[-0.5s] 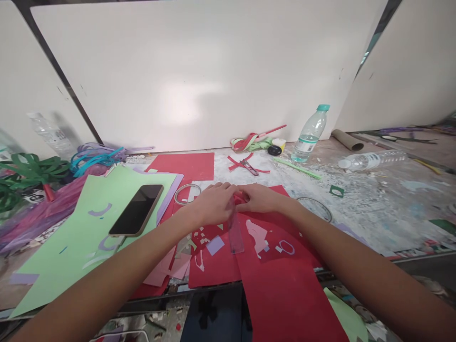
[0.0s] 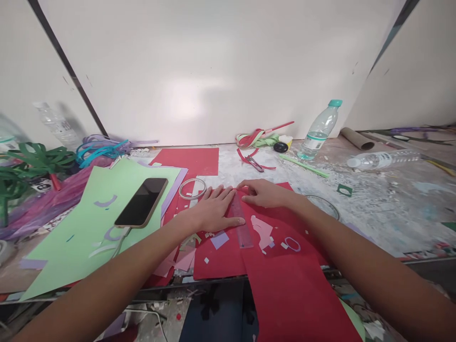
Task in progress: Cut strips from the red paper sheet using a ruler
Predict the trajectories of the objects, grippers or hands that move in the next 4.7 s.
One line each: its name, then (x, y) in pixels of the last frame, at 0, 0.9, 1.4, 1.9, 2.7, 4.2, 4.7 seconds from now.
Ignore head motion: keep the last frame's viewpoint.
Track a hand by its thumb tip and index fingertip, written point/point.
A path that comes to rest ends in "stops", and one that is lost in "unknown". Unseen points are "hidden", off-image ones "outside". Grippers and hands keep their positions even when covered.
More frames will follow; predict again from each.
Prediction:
left hand: (247, 222)/(237, 190) (250, 233)/(243, 192) stops
right hand: (245, 198)/(238, 193) (244, 190)/(248, 193) stops

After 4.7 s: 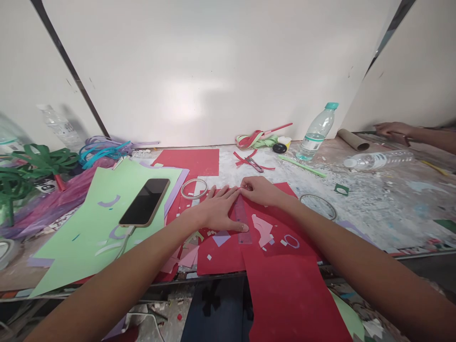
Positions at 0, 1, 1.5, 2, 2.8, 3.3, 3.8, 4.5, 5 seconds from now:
narrow red paper strip: hidden (242, 192) (242, 193) (243, 197) (242, 207) (243, 206) (243, 207) (243, 205) (241, 209)
left hand: (250, 232)/(244, 190) (246, 232)/(240, 189) (245, 231)/(240, 191) (247, 231)/(240, 191) (245, 231)/(239, 190) (246, 233)/(239, 191) (242, 237)/(239, 192) stops
right hand: (242, 190)/(247, 193) (248, 199)/(253, 202) (247, 203)/(255, 207) (247, 210)/(255, 214) (254, 219)/(260, 225) (257, 220)/(263, 226) (254, 219)/(262, 225) (252, 224)/(260, 231) (255, 233)/(264, 240)

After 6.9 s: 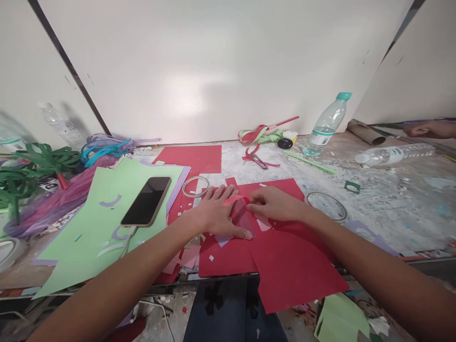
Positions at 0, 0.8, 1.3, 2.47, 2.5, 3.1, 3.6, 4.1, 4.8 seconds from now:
clear purple plastic ruler: (244, 220) (247, 224) (248, 225) (245, 222) (245, 222) (246, 223) (247, 225) (254, 229) (248, 215)
notched red paper sheet: (291, 258) (292, 258) (293, 257) (292, 257) (292, 257) (292, 257) (293, 256) (289, 245) (283, 232)
narrow red paper strip: (238, 199) (243, 197) (236, 210) (247, 200) (245, 207) (283, 249) (281, 256) (280, 245) (243, 207)
left hand: (252, 238)/(241, 196) (257, 248)/(243, 195) (258, 246)/(245, 197) (255, 244)/(244, 200) (255, 244)/(244, 199) unknown
right hand: (250, 207)/(262, 211) (249, 207)/(262, 211) (252, 211)/(262, 218) (264, 226)/(269, 229) (264, 226)/(270, 229) (266, 229)/(270, 239) (263, 223)/(266, 230) (258, 219)/(259, 228) (251, 200)/(260, 207)

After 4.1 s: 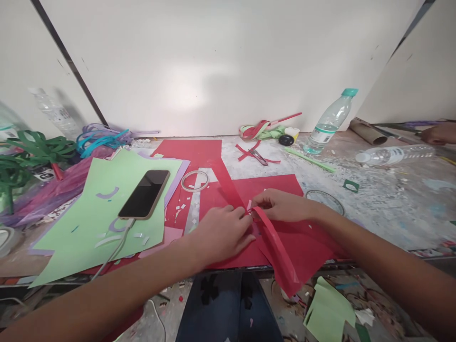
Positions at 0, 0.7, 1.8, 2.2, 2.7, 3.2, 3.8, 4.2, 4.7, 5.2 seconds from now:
clear purple plastic ruler: (252, 224) (247, 211) (245, 206) (245, 205) (245, 207) (244, 205) (233, 205) stops
notched red paper sheet: (286, 241) (280, 228) (268, 221) stops
narrow red paper strip: (277, 240) (242, 203) (241, 193) (264, 190) (271, 206) (265, 185) (257, 148) (251, 141) (248, 150) (251, 153)
left hand: (254, 236)/(244, 227) (255, 217)/(249, 193) (245, 205)/(244, 203) (245, 206)/(242, 208) (242, 206)/(243, 209) (244, 206)/(243, 208) (259, 144)/(259, 151) (253, 143)/(248, 141) (244, 144)/(242, 135) (246, 156)/(248, 159)
right hand: (257, 215)/(258, 223) (250, 196)/(259, 204) (250, 192)/(259, 195) (253, 194)/(261, 196) (254, 197)/(253, 203) (262, 192)/(264, 198) (260, 160)/(269, 166) (256, 151)/(261, 161) (255, 161)/(255, 163) (257, 159)/(260, 162)

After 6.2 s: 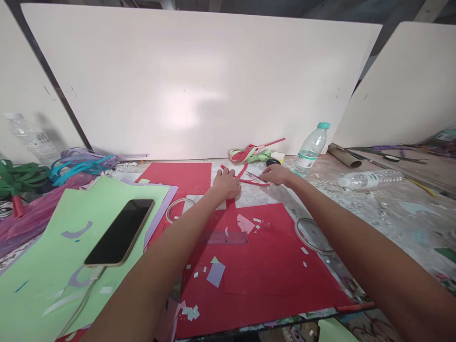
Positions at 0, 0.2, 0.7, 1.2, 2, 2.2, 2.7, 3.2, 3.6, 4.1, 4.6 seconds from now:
clear purple plastic ruler: (224, 237) (224, 237) (224, 237) (231, 237) (227, 231) (224, 236) (226, 252) (230, 261) (228, 255) (224, 245) (234, 253)
notched red paper sheet: (259, 257) (259, 257) (259, 257) (259, 257) (281, 273) (297, 322) outside (265, 321) (268, 330) outside (283, 334)
small metal snips: (256, 176) (262, 169) (243, 180) (246, 184) stops
left hand: (240, 184)/(238, 185) (239, 184)/(237, 185) (234, 180)/(237, 175) (225, 248)/(223, 241) (206, 231)/(217, 232) (204, 229)/(215, 231) (216, 242)/(222, 252) (229, 244)/(235, 250) (227, 244)/(231, 246) (214, 233)/(220, 236) (222, 249)/(233, 252)
right hand: (261, 179)/(264, 181) (262, 172)/(265, 172) (248, 185)/(253, 184) (249, 257)/(255, 241) (264, 246)/(270, 257) (274, 266)/(290, 282) (264, 273)/(260, 265) (239, 240)/(246, 229) (236, 235)/(244, 226) (223, 211)/(223, 207) (232, 215)/(227, 205)

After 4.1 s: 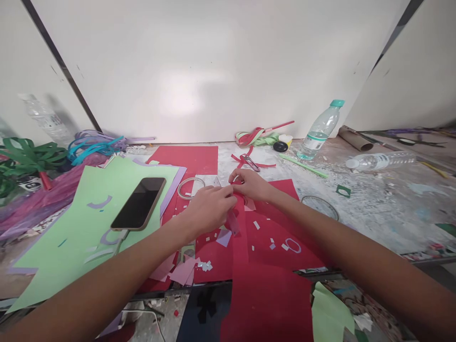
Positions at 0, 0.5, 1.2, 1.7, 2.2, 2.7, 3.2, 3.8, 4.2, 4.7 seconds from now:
clear purple plastic ruler: (231, 219) (240, 226) (238, 223) (238, 224) (236, 219) stops
notched red paper sheet: (266, 293) (283, 286) (285, 287) stops
left hand: (223, 205)/(228, 209) (230, 219)/(240, 223) (226, 225)/(245, 224) (229, 225)/(244, 222) (239, 222)/(233, 191) (243, 228)/(237, 194) (245, 233)/(237, 193) unknown
right hand: (231, 188)/(231, 184) (239, 191)/(234, 183) stops

